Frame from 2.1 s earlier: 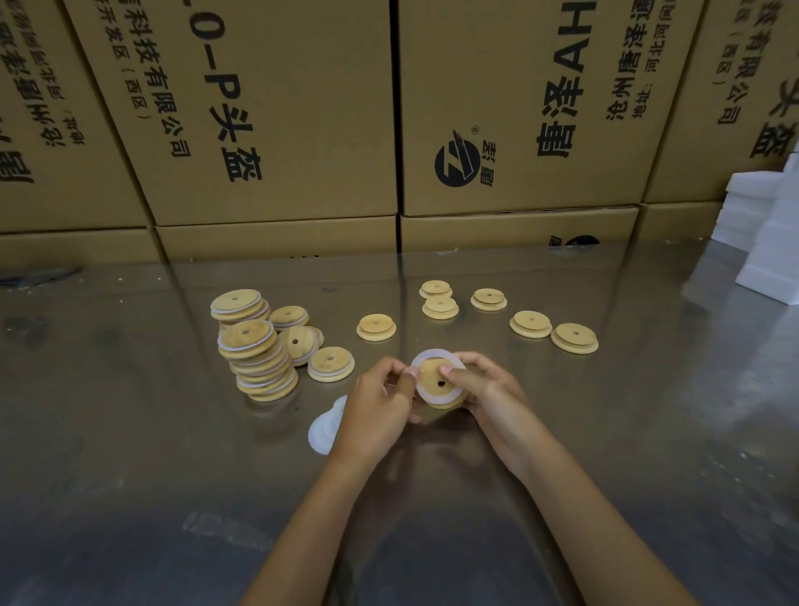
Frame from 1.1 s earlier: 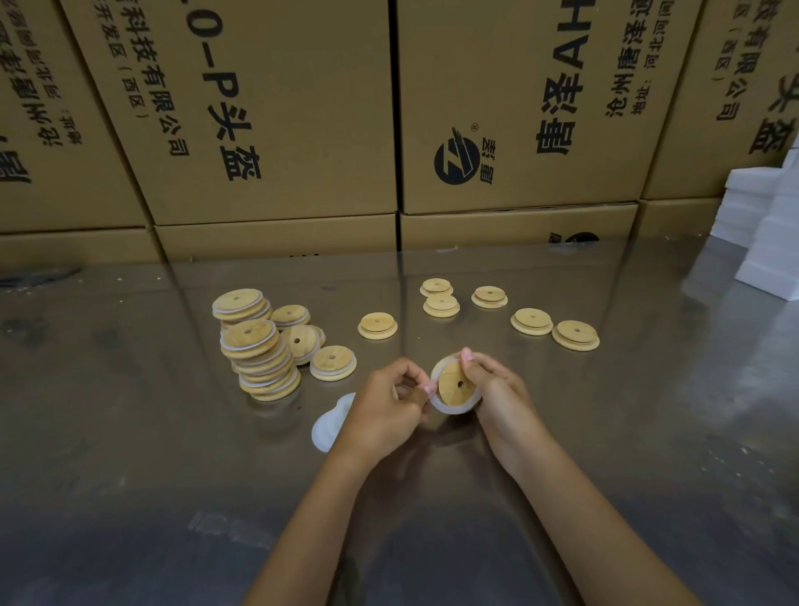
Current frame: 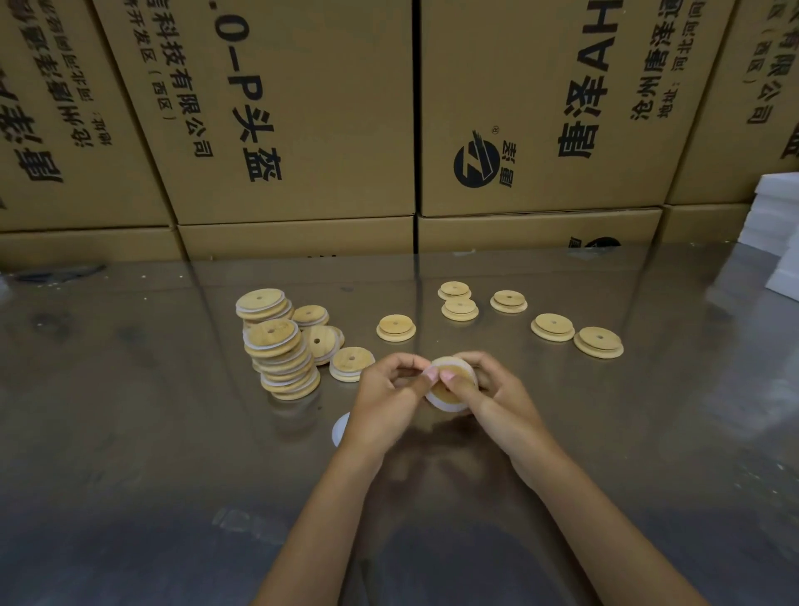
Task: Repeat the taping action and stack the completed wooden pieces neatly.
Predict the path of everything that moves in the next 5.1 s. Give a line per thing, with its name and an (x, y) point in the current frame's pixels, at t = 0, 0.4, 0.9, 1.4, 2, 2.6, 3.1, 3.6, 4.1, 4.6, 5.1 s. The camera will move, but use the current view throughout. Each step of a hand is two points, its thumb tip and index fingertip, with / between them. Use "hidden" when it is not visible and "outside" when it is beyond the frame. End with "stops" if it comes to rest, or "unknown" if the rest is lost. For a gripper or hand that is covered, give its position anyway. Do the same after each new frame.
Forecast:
round wooden lid: (449, 382) (451, 388) (468, 373) (458, 379) (474, 367) (448, 376) (463, 363) (441, 368) (356, 367) (345, 354) (353, 345)
white sealing ring: (449, 384) (450, 389) (466, 375) (457, 380) (473, 368) (447, 376) (463, 365) (441, 369) (356, 369) (345, 355) (353, 347)
left hand: (434, 372)/(433, 369) (429, 373)/(432, 378) (446, 378)/(446, 380) (422, 372)/(429, 376) (449, 382)/(452, 390) (417, 362)/(427, 366) (441, 385)/(449, 388) (465, 390)/(434, 350) (369, 379)/(349, 356) (344, 375)/(355, 361) (371, 385)/(382, 368)
right hand: (442, 372)/(441, 367) (454, 375)/(451, 368) (474, 361)/(470, 355) (449, 375)/(441, 369) (467, 361)/(455, 354) (449, 372)/(439, 374) (466, 361)/(452, 359) (455, 370)/(439, 374) (465, 358)/(446, 358) (465, 360)/(447, 364) (465, 360)/(447, 365)

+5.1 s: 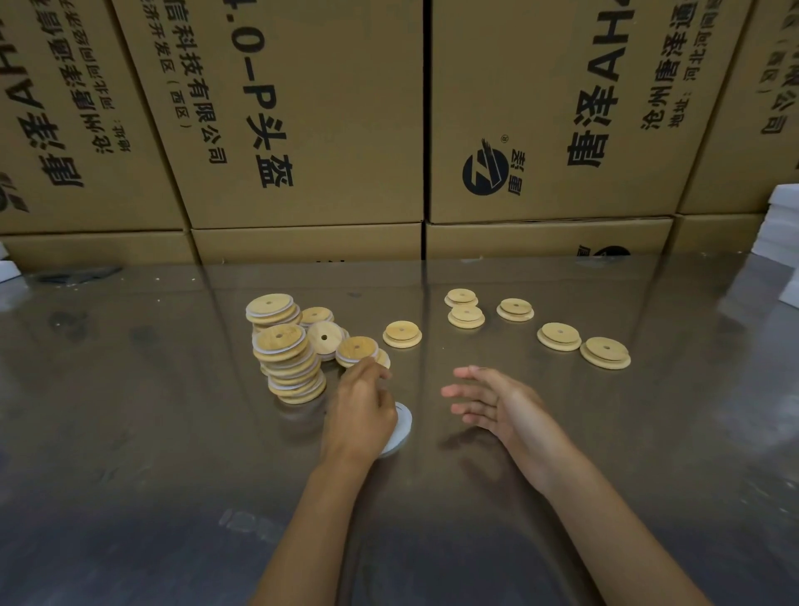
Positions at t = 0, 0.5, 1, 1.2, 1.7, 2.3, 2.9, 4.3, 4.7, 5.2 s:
round wooden lid: (605, 352) (605, 352) (605, 352) (609, 353) (557, 377) (453, 406) (463, 398) (444, 393) (450, 391) (453, 384)
left hand: (376, 391)/(387, 375) (409, 399)/(420, 398) (441, 408)/(451, 411) (441, 412)/(453, 413) (442, 411)/(454, 412) (424, 405)/(427, 410) (375, 398)/(390, 399) (411, 379)/(425, 372) (418, 384)/(431, 374) (434, 387)/(433, 367)
right hand: (470, 369)/(452, 373) (527, 377)/(522, 366) (539, 383)/(573, 365) (569, 372)/(609, 349) (561, 382)/(556, 379) (440, 412)/(450, 377) (452, 412)/(458, 370) (447, 378)/(432, 375) (455, 374)/(437, 370) (459, 370)/(446, 364)

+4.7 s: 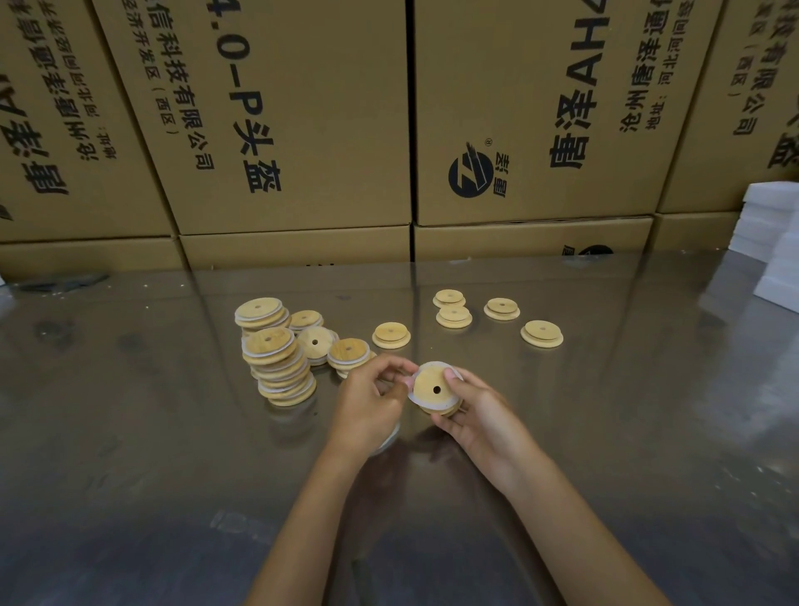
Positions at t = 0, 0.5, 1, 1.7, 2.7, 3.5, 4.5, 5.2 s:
round wooden lid: (436, 389) (438, 382) (437, 387) (441, 387) (447, 377) (454, 379) (443, 380) (447, 371)
white sealing ring: (434, 386) (437, 381) (437, 387) (440, 388) (445, 378) (450, 383) (442, 381) (445, 373)
left hand: (405, 383)/(418, 373) (421, 386)/(420, 366) (418, 375)/(414, 364) (413, 379)/(419, 383) (428, 386)/(426, 398) (420, 387)/(421, 398) (410, 375)/(419, 377) (431, 381)/(425, 394)
right hand: (442, 372)/(424, 369) (445, 369)/(432, 363) (426, 378)/(423, 374) (439, 376)/(428, 377) (444, 366)/(433, 363) (455, 369)/(446, 368) (439, 376)/(440, 378) (442, 370)/(435, 372)

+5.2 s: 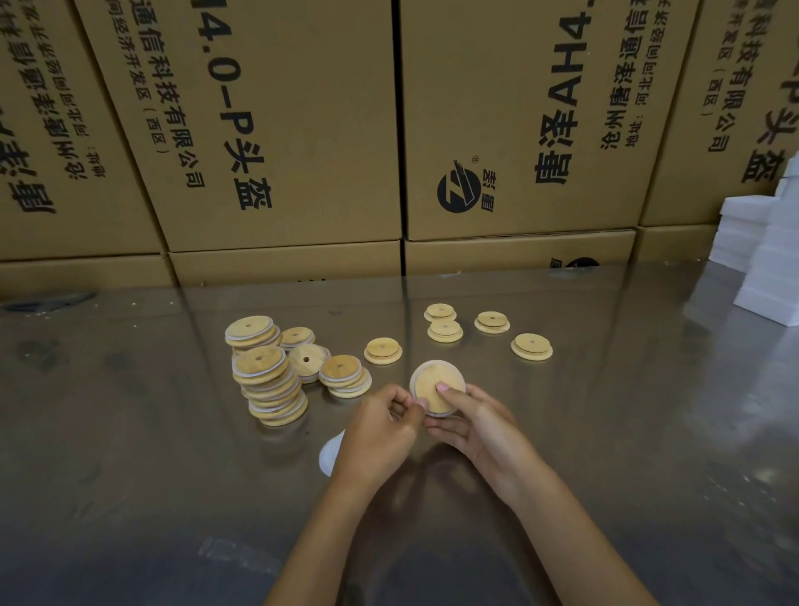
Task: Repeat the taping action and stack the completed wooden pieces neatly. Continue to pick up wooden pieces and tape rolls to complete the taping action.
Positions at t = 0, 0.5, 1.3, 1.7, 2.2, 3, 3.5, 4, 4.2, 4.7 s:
round wooden lid: (438, 387) (424, 382) (345, 369) (331, 364) (321, 361) stops
white sealing ring: (437, 389) (424, 384) (345, 370) (331, 365) (321, 362) stops
round wooden lid: (383, 350) (383, 350) (383, 350) (383, 350) (383, 350) (383, 350) (381, 350) (402, 363) (408, 376) (442, 399)
left hand: (423, 397)/(417, 411) (402, 388)/(403, 399) (356, 389)/(337, 359) (332, 385)/(337, 373) (351, 397)/(363, 381) (366, 407)/(379, 402) (363, 391)/(373, 388) (362, 416)/(370, 415) (360, 423)/(370, 420) (383, 407)/(386, 403)
right hand: (434, 387)/(426, 389) (435, 391)/(430, 386) (425, 400)/(418, 396) (426, 402)/(418, 399) (430, 403)/(420, 402) (397, 376)/(405, 375) (377, 342)/(397, 341) (396, 367)/(410, 344) (404, 383)/(401, 369) (448, 396)/(435, 390)

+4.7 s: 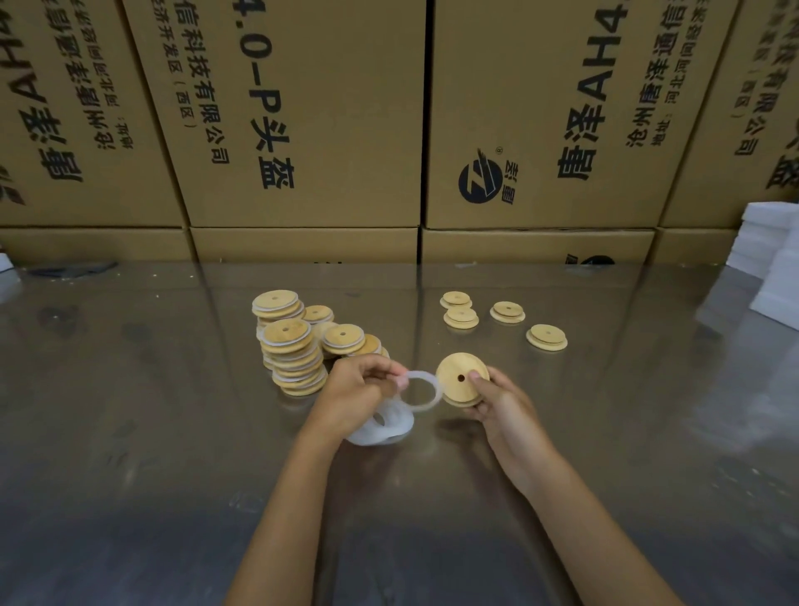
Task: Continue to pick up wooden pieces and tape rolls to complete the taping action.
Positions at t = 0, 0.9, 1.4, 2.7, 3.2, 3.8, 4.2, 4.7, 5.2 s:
round wooden lid: (462, 379) (439, 389) (454, 381) (451, 375) (446, 382) (459, 375) (451, 382) (454, 377) (457, 388)
white sealing ring: (419, 390) (438, 387) (450, 383) (451, 377) (445, 384) (456, 378) (449, 384) (452, 379) (455, 390)
left hand: (405, 383)/(408, 378) (420, 368)/(428, 362) (427, 375)/(430, 363) (435, 366)/(437, 356) (417, 364)/(422, 373) (425, 365)/(429, 375) (424, 361)/(424, 377) (426, 372)/(428, 377) (420, 380)/(423, 380)
right hand: (467, 377)/(455, 370) (446, 373)/(428, 372) (466, 368)/(448, 364) (445, 372)/(449, 370) (440, 375)/(434, 372) (457, 365)/(443, 364) (448, 372)/(433, 369) (452, 369)/(441, 365) (450, 374)/(441, 380)

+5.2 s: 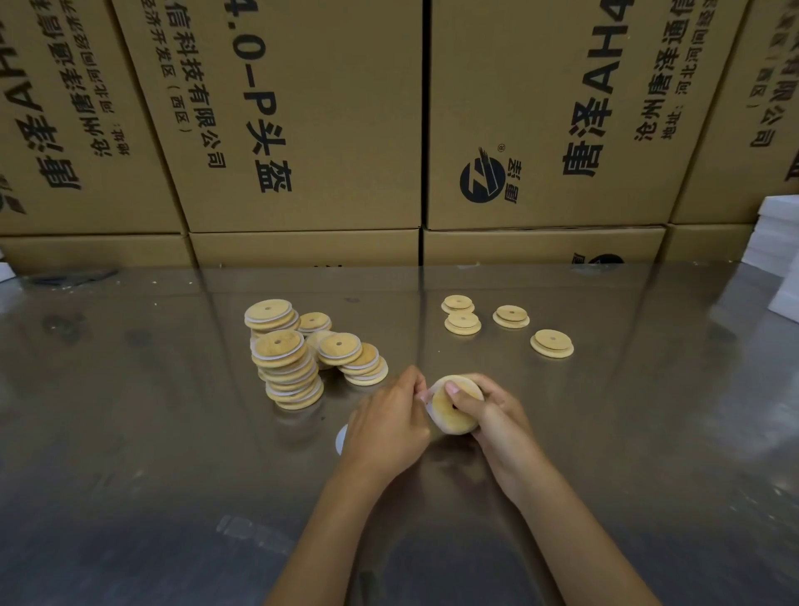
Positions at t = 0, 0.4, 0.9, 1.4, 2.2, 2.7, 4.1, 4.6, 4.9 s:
round wooden lid: (456, 404) (468, 398) (457, 395) (455, 401) (440, 380) (322, 323) (277, 335) stops
white sealing ring: (453, 405) (465, 399) (456, 396) (454, 402) (440, 382) (322, 324) (277, 337) stops
left hand: (417, 395)/(420, 395) (425, 406)/(435, 409) (423, 388)/(429, 394) (423, 390)/(431, 393) (456, 405)/(431, 360) (344, 344)/(298, 312) (449, 395)/(443, 406) (484, 437)/(476, 421) (479, 429)/(475, 414)
right hand: (448, 388)/(439, 394) (463, 377)/(451, 380) (452, 377)/(440, 379) (450, 381)/(438, 386) (456, 368)/(432, 371) (456, 365)/(438, 376) (467, 371)/(455, 374) (496, 378)/(506, 356) (516, 368)/(548, 341)

